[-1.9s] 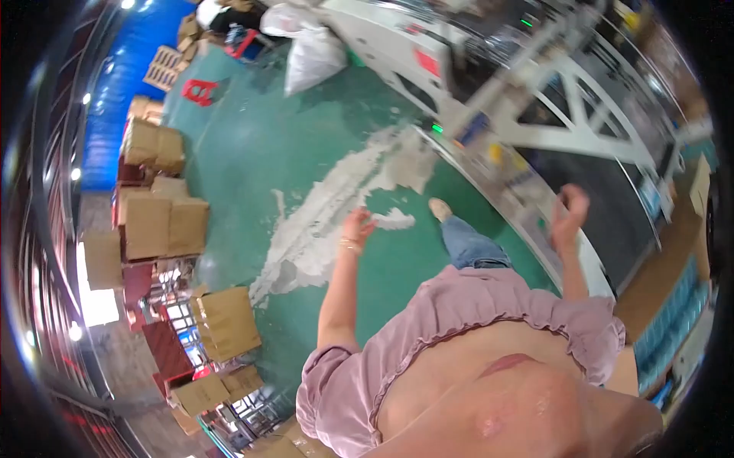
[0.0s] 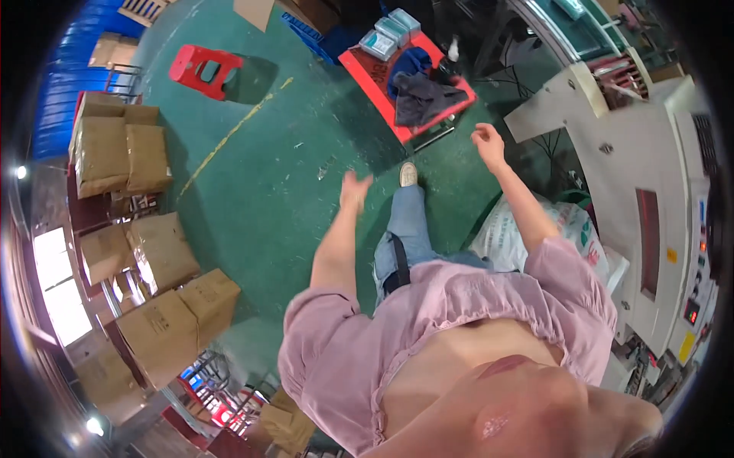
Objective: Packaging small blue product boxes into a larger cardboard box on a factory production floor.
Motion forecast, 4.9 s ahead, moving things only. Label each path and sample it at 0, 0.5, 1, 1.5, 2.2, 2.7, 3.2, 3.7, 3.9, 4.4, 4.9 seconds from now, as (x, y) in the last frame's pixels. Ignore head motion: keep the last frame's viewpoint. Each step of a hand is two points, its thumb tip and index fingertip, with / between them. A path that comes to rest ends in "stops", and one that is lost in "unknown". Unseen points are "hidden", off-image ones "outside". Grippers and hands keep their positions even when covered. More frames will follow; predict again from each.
small blue product box: (377, 45) (372, 44) (350, 41) (348, 35) (364, 61) (364, 61) (364, 85) (385, 107) (388, 99) (390, 100) (381, 92)
dark green spray bottle: (447, 65) (447, 65) (444, 71) (434, 56) (395, 85) (409, 94) (434, 58) (439, 64) stops
gray cleaning cloth: (424, 100) (424, 100) (424, 100) (424, 100) (424, 100) (424, 100) (424, 100) (401, 94) (403, 89) (408, 94) (403, 88)
left hand: (373, 179)/(353, 172) (391, 63)/(348, 50) (375, 71)/(340, 50) (357, 69)/(332, 42) (377, 85)/(364, 73) (377, 91)/(363, 74) (375, 107)/(358, 98) (401, 127)/(389, 114) (398, 121)/(382, 106) (399, 125)/(385, 109) (382, 120)/(376, 97)
right hand: (473, 134)/(476, 127) (453, 91)/(473, 73) (447, 73)/(459, 67) (443, 60)/(444, 46) (384, 81)/(390, 73) (396, 90)/(400, 82) (437, 56)/(450, 46) (394, 113)/(399, 105) (404, 97)/(410, 94) (408, 93)/(414, 93) (398, 95)/(402, 93)

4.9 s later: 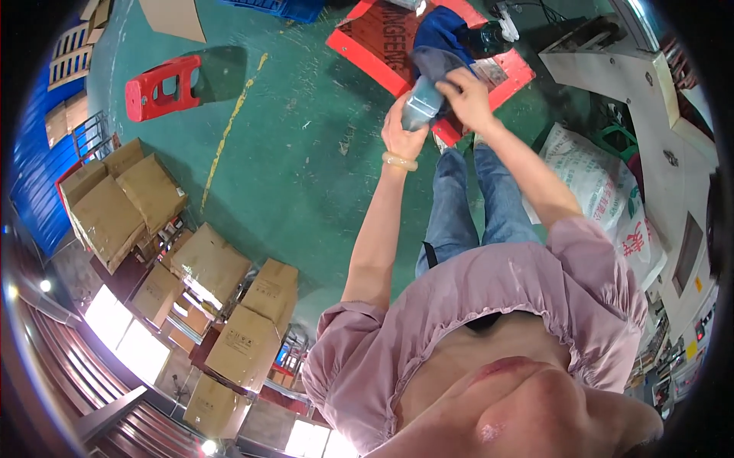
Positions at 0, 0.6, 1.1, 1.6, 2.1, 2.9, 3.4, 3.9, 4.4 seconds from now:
small blue product box: outside outside outside outside outside (387, 4) (379, 19) (377, 59) (398, 101)
dark green spray bottle: (489, 37) (489, 37) (489, 37) (489, 37) (489, 37) (489, 37) (485, 38) (496, 91) (464, 154)
gray cleaning cloth: (438, 66) (443, 60) (451, 77) stops
left hand: (422, 122)/(407, 93) (430, 119)/(418, 84) (424, 53)/(411, 36) (392, 25)/(381, 23) (391, 8)/(381, 5) outside/(344, 2) (372, 26)/(378, 21) (360, 77)/(385, 52) (414, 125)/(374, 100)
right hand: (438, 87)/(442, 81) (465, 89)/(467, 59) unknown

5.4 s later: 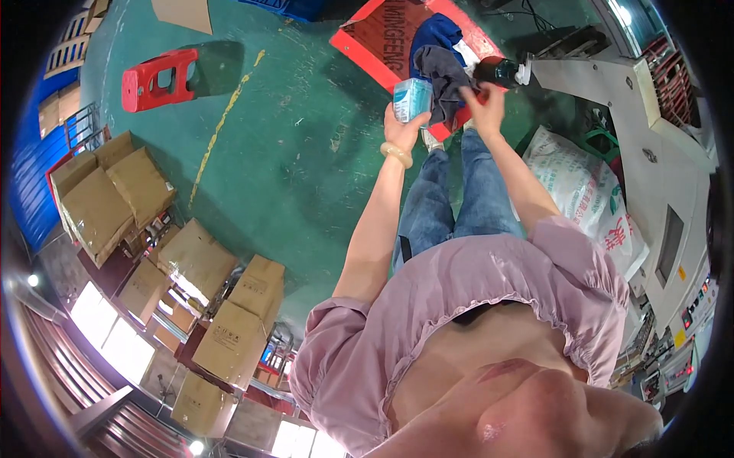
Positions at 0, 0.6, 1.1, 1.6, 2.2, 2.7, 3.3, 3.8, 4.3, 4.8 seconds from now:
small blue product box: (412, 100) (407, 102) (400, 102) (399, 103) (418, 83) (389, 36) (370, 42) (370, 30) stops
small blue product box: outside outside outside outside outside outside outside outside (481, 19) (403, 41)
gray cleaning cloth: (444, 78) (437, 75) (429, 66) (420, 51) (455, 62) stops
left hand: (428, 114)/(400, 100) (428, 115)/(397, 101) (417, 118)/(394, 100) (406, 118)/(381, 85) (384, 92)/(440, 85) (381, 60)/(399, 32) (391, 55)/(344, 32) (396, 72)/(360, 64) (477, 81)/outside (350, 55)/(427, 40)
right hand: (465, 89)/(483, 81) (428, 98)/(429, 89) (421, 91)/(420, 80) (425, 84)/(418, 71) (473, 56)/(460, 44) (560, 87)/(553, 78) (419, 0)/outside outside (520, 41)/(518, 17) (531, 61)/(561, 33)

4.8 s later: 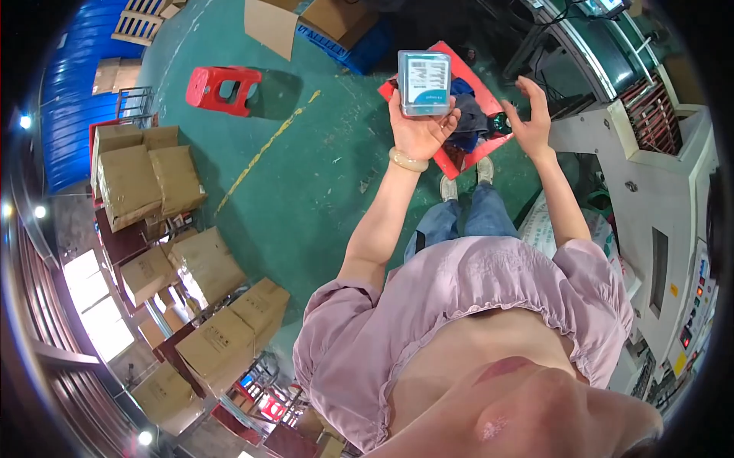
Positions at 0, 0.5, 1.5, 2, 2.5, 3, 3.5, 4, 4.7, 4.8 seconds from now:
small blue product box: (424, 84) (421, 112) (438, 128) (461, 127) (476, 122) (487, 121) (491, 110) (450, 137) (434, 131) (440, 131)
dark green spray bottle: (499, 124) (499, 124) (499, 124) (499, 124) (499, 124) (499, 124) (499, 124) (499, 124) (490, 141) (485, 152)
left hand: (394, 91)/(440, 88) (379, 121)/(429, 97) (449, 146)/(459, 133) (459, 155)/(403, 114) (438, 149)/(393, 115) (445, 148)/(409, 112) (446, 148)/(411, 112) (446, 150)/(438, 124) (441, 149)/(422, 131) (446, 151)/(427, 131)
right hand: (507, 102)/(523, 79) (502, 123)/(506, 107) (461, 163)/(477, 109) (482, 134)/(489, 107) (497, 127)/(494, 106) (491, 134)/(509, 102) (519, 110)/(489, 114) (491, 127)/(484, 137) (485, 141)/(480, 116) (475, 153)/(474, 133)

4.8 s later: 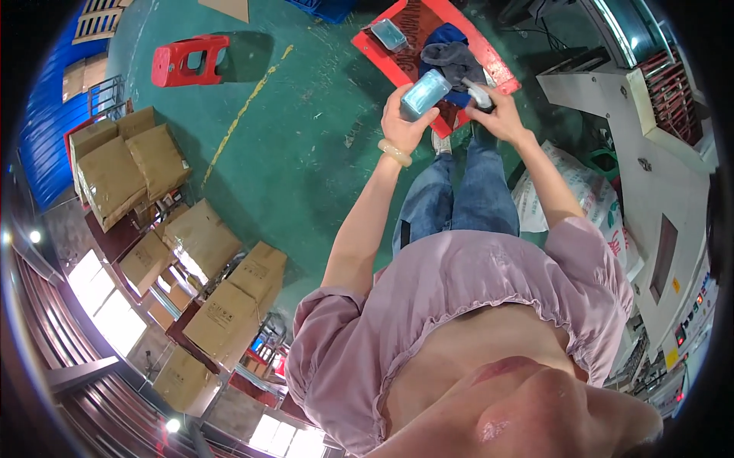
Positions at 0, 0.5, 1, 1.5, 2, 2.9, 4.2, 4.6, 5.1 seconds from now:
small blue product box: (424, 94) (428, 92) (431, 94) (424, 108) (424, 110) (442, 112) (427, 108) (436, 29) (407, 23)
dark green spray bottle: (482, 112) (486, 127) (500, 79) (508, 81) (493, 49) stops
left hand: (435, 111)/(410, 88) (440, 109)/(417, 85) (437, 109)/(418, 87) (429, 118)/(412, 102) (430, 120)/(413, 103) (449, 125)/(435, 106) (433, 131)/(413, 99) (406, 57)/(363, 24) (409, 98)/(360, 68)
right hand: (470, 112)/(468, 88) (465, 115)/(468, 100) (489, 69)/(499, 60) (492, 93)/(527, 85) (492, 67)/(514, 53) (447, 94)/(449, 90) (437, 93)/(434, 91) (442, 45)/(437, 8) (444, 92)/(434, 60)

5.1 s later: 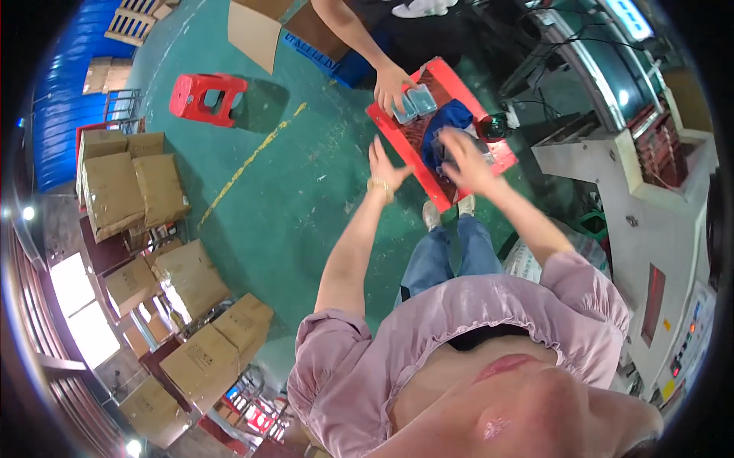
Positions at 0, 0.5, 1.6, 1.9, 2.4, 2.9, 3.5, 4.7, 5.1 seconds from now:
left hand: (415, 171)/(373, 138) (410, 261)/(404, 230) (474, 416)/(478, 410) outside (514, 437)/(518, 433) outside (593, 446)/(594, 439) (584, 457)/(591, 452) (586, 454)/(595, 449)
right hand: (449, 168)/(443, 137) (469, 335)/(467, 337) (390, 390)/(391, 389) (451, 416)/(452, 415) outside (508, 453)/(508, 451) outside outside outside

